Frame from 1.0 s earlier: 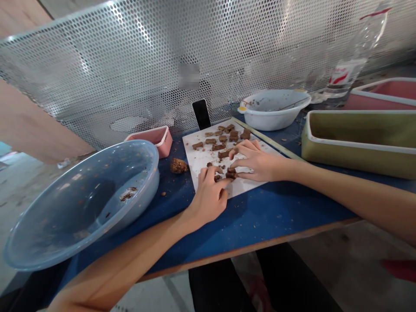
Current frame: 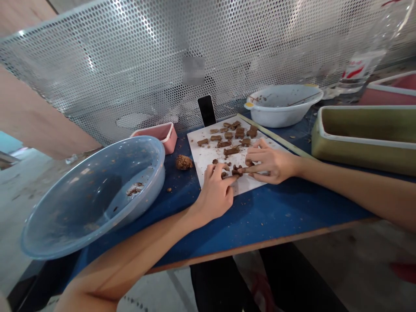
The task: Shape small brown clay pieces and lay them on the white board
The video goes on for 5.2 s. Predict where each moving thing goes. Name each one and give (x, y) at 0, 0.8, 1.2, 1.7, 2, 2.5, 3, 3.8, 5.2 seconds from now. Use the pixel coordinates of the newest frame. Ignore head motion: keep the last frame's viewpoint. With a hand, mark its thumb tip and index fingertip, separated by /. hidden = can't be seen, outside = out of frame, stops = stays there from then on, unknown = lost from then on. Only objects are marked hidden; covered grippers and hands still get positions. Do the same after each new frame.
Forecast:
right hand: (249, 172)/(244, 175) (251, 170)/(245, 172) (250, 172)/(251, 175) (250, 174)/(250, 176) (252, 166)/(245, 167) (247, 164)/(239, 163) (242, 166)/(238, 164) (242, 168)/(238, 164) (244, 166)/(235, 165)

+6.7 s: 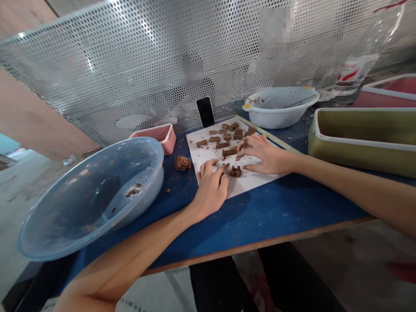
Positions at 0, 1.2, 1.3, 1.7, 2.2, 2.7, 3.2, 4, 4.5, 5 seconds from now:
left hand: (223, 174)/(227, 174) (220, 176)/(224, 172) (220, 175)/(224, 172) (220, 176)/(223, 172) (220, 177)/(223, 173) (220, 177)/(223, 172) (226, 178)/(225, 173) (235, 181)/(226, 172) stops
right hand: (242, 168)/(237, 162) (247, 171)/(244, 173) (247, 171)/(243, 173) (248, 174)/(242, 177) (249, 180)/(246, 183) (242, 174)/(238, 172) (244, 170)/(239, 169) (241, 174)/(235, 171) (243, 173)/(239, 170) (248, 173)/(241, 174)

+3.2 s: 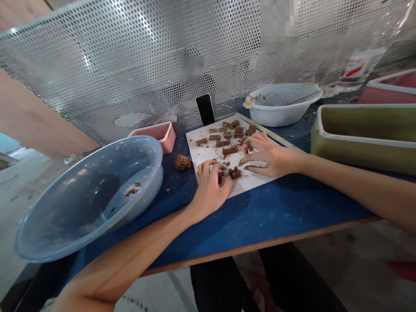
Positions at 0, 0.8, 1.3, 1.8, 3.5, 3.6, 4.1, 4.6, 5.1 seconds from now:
left hand: (227, 177)/(225, 172) (235, 180)/(227, 172) stops
right hand: (245, 169)/(240, 168) (242, 174)/(236, 170) (244, 172)/(240, 170) (249, 172)/(242, 173) (304, 119)/(296, 114) (268, 155)/(256, 151) (253, 176)/(239, 171) stops

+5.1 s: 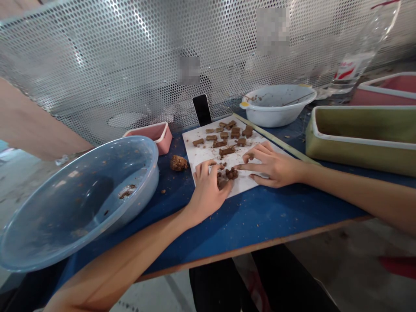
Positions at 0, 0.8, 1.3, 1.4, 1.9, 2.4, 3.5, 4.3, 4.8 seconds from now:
left hand: (229, 181)/(224, 170) (230, 181)/(223, 168) (229, 180)/(221, 161) (229, 180)/(221, 161) (229, 180)/(220, 162) (227, 180)/(220, 162) (224, 181)/(222, 164) (218, 181)/(219, 164) (218, 176)/(219, 163)
right hand: (251, 175)/(235, 170) (243, 174)/(239, 166) (235, 177)/(233, 170) (235, 177)/(233, 170) (234, 177)/(232, 169) (235, 176)/(233, 170) (238, 175)/(234, 168) (231, 179)/(228, 171) (231, 180)/(230, 173)

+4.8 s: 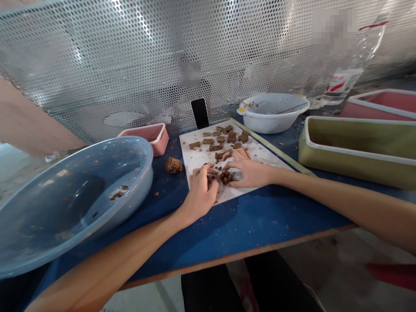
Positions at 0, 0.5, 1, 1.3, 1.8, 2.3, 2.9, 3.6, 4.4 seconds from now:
left hand: (213, 180)/(214, 168) (213, 179)/(214, 168) (214, 180)/(214, 167) (212, 186)/(219, 188) (208, 186)/(216, 186) (209, 186)/(215, 185) (209, 185)/(216, 185) (209, 185)/(216, 184) (211, 183)/(217, 181)
right hand: (225, 185)/(225, 177) (226, 184)/(225, 177) (226, 183)/(227, 178) (234, 174)/(226, 171) (229, 181)/(228, 177) (226, 180)/(226, 177) (227, 181)/(226, 177) (226, 181)/(228, 178) (228, 174)/(236, 175)

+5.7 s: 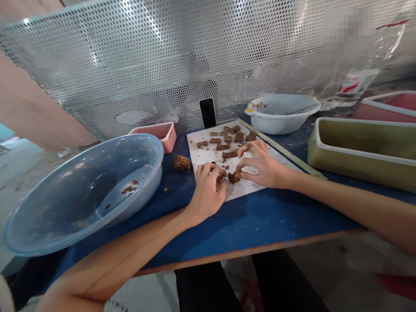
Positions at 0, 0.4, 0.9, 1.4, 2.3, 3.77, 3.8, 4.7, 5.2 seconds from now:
left hand: (218, 181)/(224, 178) (218, 181)/(225, 179) (219, 181)/(225, 178) (218, 181)/(225, 178) (218, 181)/(225, 178) (223, 181)/(231, 186) stops

